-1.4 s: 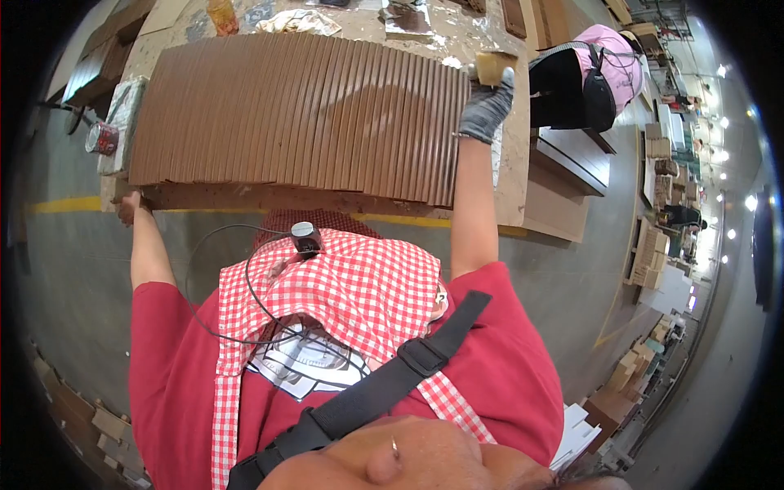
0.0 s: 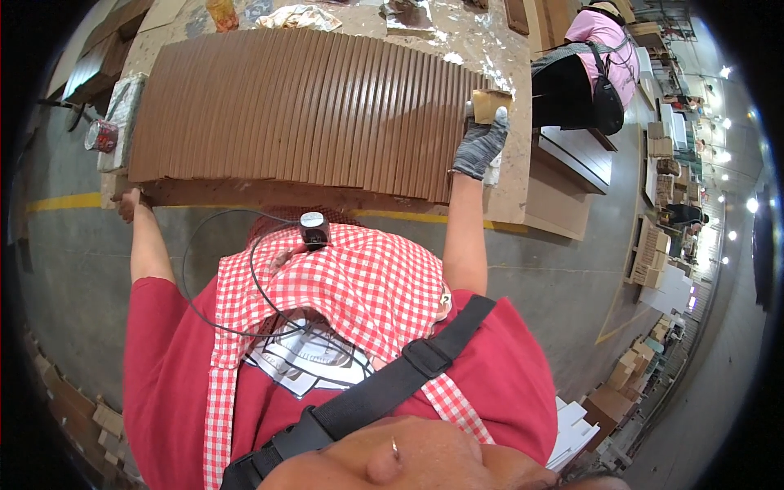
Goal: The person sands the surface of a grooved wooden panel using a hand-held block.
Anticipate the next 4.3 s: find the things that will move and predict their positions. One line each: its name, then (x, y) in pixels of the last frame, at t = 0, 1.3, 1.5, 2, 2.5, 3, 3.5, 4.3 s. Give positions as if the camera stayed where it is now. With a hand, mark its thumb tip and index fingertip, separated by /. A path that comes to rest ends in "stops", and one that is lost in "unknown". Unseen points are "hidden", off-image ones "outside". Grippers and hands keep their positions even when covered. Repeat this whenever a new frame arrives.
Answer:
yellow sanding block: (490, 105) (485, 98) (471, 75) (398, 58) (392, 121) (397, 66) (403, 134) (437, 66)
right hand: (503, 112)/(502, 105) (496, 103)/(501, 96) (469, 78)/(488, 69) (401, 62)/(403, 50) (396, 133)/(402, 106) (397, 68)/(403, 65) (407, 140)/(410, 113) (442, 68)/(449, 50)

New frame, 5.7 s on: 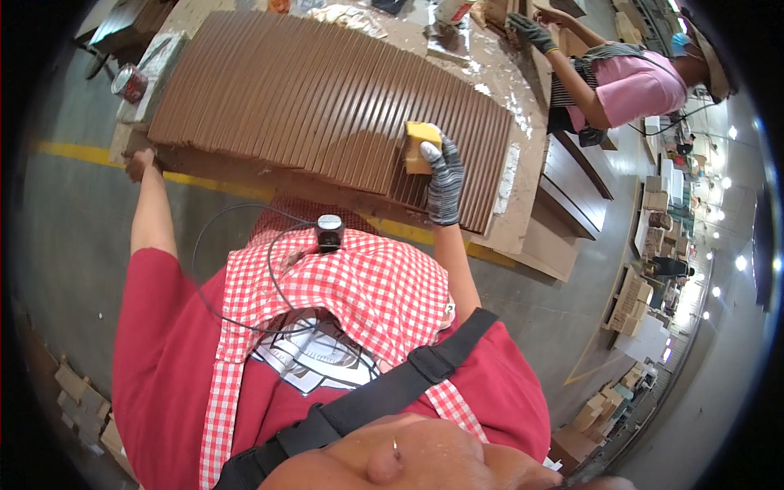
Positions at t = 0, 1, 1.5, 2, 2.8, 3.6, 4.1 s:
left hand: (141, 149)/(133, 170) (125, 159)/(131, 174) (124, 161)/(133, 175) (134, 161)/(134, 183) (133, 167)/(131, 182) (145, 157)/(132, 176) (136, 155)/(137, 174)
right hand: (428, 147)/(433, 132) (430, 154)/(435, 138) (433, 155)/(437, 139) (435, 157)/(437, 141) (426, 156)/(430, 138) (431, 158)/(438, 143) (442, 158)/(445, 144)

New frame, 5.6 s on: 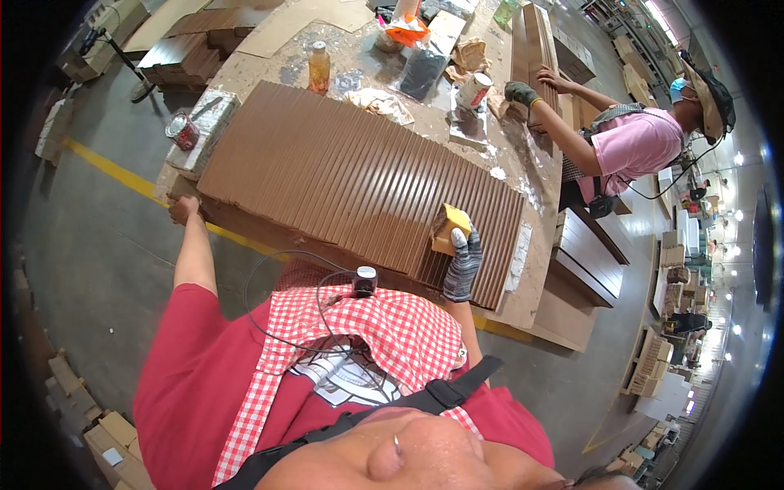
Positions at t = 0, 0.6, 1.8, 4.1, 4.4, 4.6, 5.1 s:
left hand: (169, 193)/(175, 209) (168, 198)/(173, 214) (168, 199)/(175, 217) (181, 197)/(179, 211) (191, 193)/(180, 203) (182, 200)/(176, 215) (176, 199)/(177, 216)

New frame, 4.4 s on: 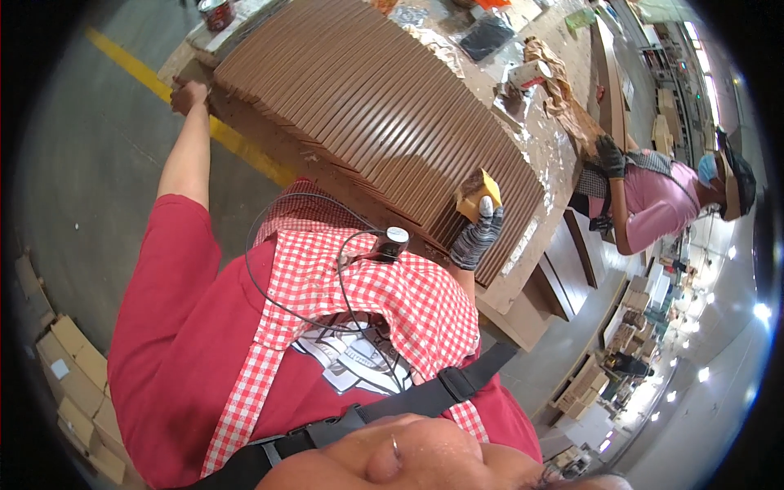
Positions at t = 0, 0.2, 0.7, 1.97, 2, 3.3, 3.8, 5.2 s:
left hand: (196, 76)/(180, 86) (184, 83)/(171, 98) (178, 79)/(172, 99) (177, 79)/(173, 99) (177, 79)/(173, 100) (172, 79)/(170, 100) (180, 75)/(177, 95) (176, 76)/(175, 96)

